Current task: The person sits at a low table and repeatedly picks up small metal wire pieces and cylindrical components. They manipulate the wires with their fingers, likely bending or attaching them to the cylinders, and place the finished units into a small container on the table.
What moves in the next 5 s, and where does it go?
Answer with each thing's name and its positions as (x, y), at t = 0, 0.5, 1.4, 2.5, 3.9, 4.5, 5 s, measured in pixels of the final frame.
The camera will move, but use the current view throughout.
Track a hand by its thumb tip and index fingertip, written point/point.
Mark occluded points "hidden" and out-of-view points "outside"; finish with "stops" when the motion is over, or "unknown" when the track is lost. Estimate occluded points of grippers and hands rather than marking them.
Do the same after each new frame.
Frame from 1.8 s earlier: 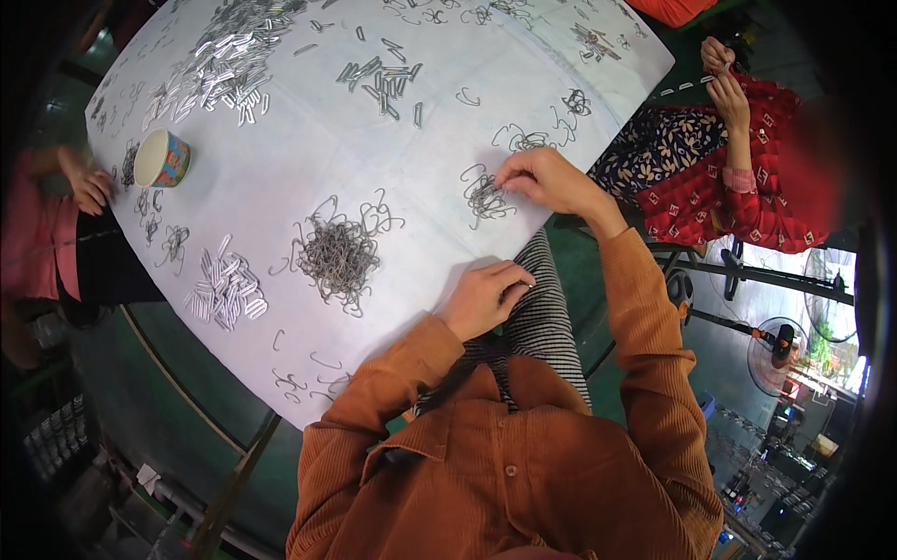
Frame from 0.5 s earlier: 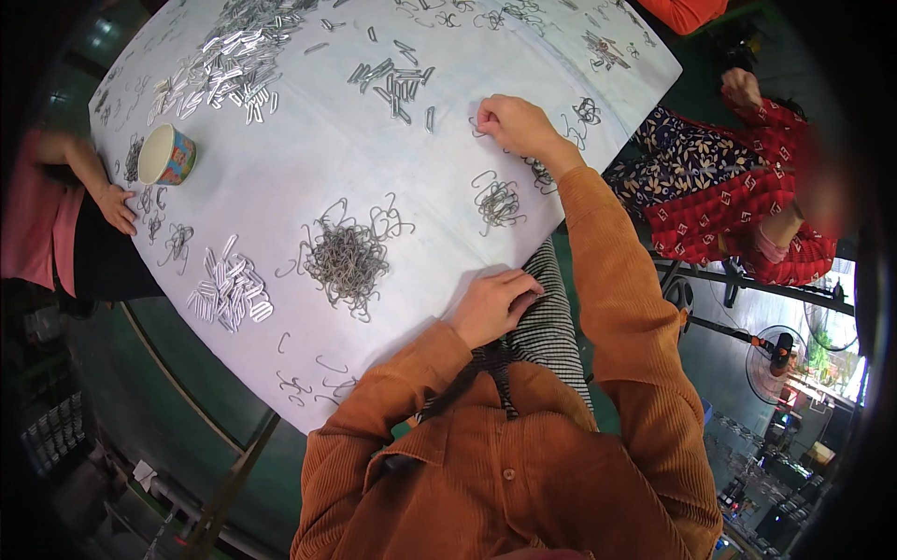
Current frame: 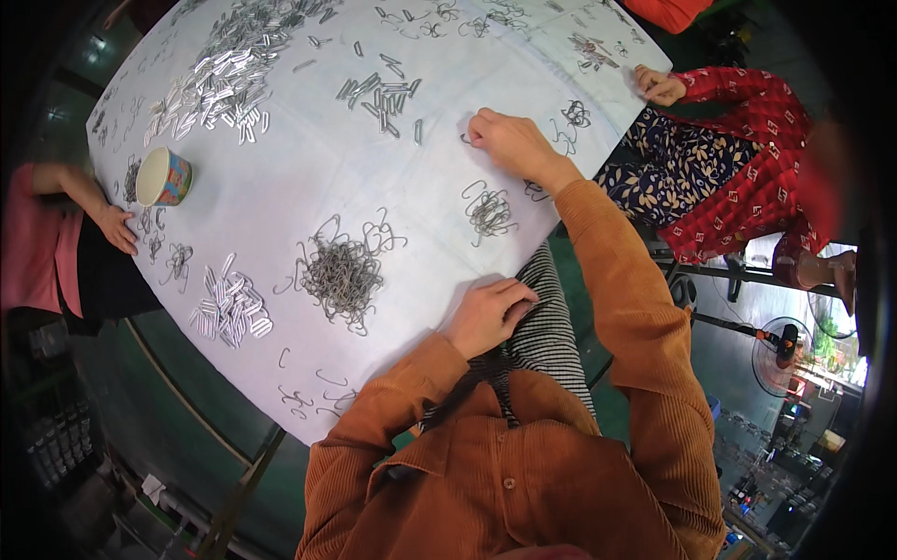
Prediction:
small curved wire hook: (467, 139) (581, 153) hidden hidden hidden hidden hidden
right hand: (477, 142)/(478, 138) (561, 148)/(559, 151) (423, 123)/(419, 114) (383, 304)/(321, 282) (397, 152)/(380, 124) (318, 309)/(286, 291) (394, 313)/(346, 285)

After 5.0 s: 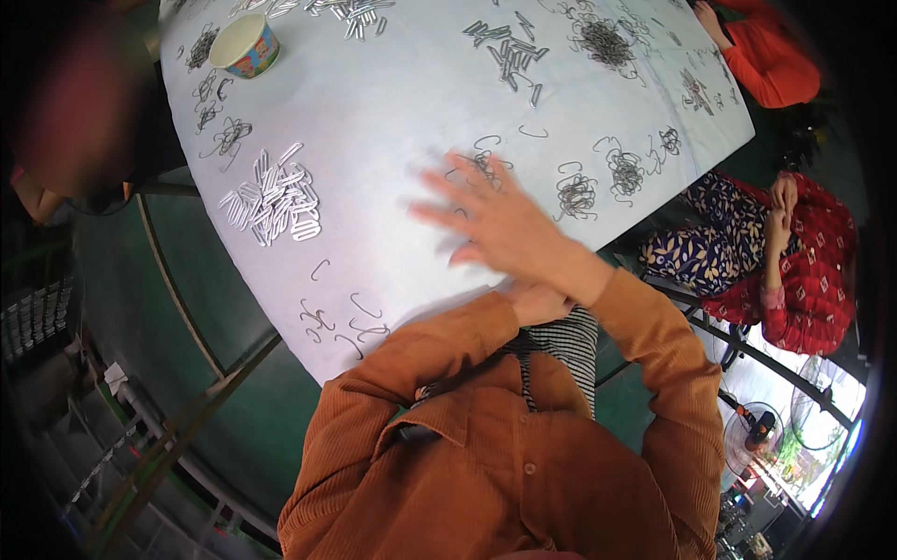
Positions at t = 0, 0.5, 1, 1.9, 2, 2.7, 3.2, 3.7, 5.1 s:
right hand: (456, 252)/(421, 206) (535, 162)/(502, 136) (554, 109)/(540, 109) (527, 78)/(534, 77) (543, 74)/(550, 75) (633, 167)/(632, 160) (584, 132)/(591, 126) (576, 153)/(581, 146) (553, 163)/(560, 154)

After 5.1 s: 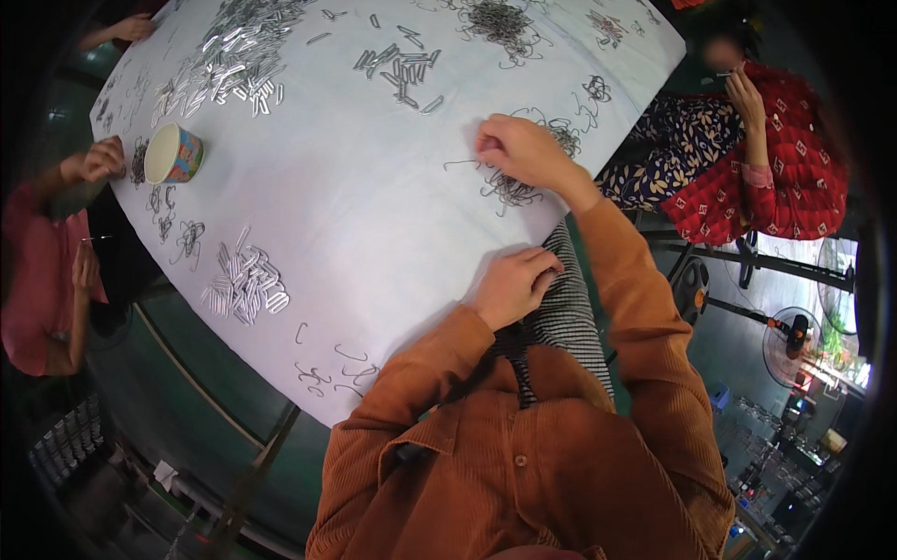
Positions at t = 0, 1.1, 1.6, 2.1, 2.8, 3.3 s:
small curved wire hook: hidden (529, 75) (527, 79) (619, 115) hidden hidden
right hand: (481, 159)/(485, 148) (542, 69)/(539, 63) (534, 72)/(536, 71) (626, 116)/(623, 110) (554, 103)/(548, 98) (554, 102)/(545, 103)

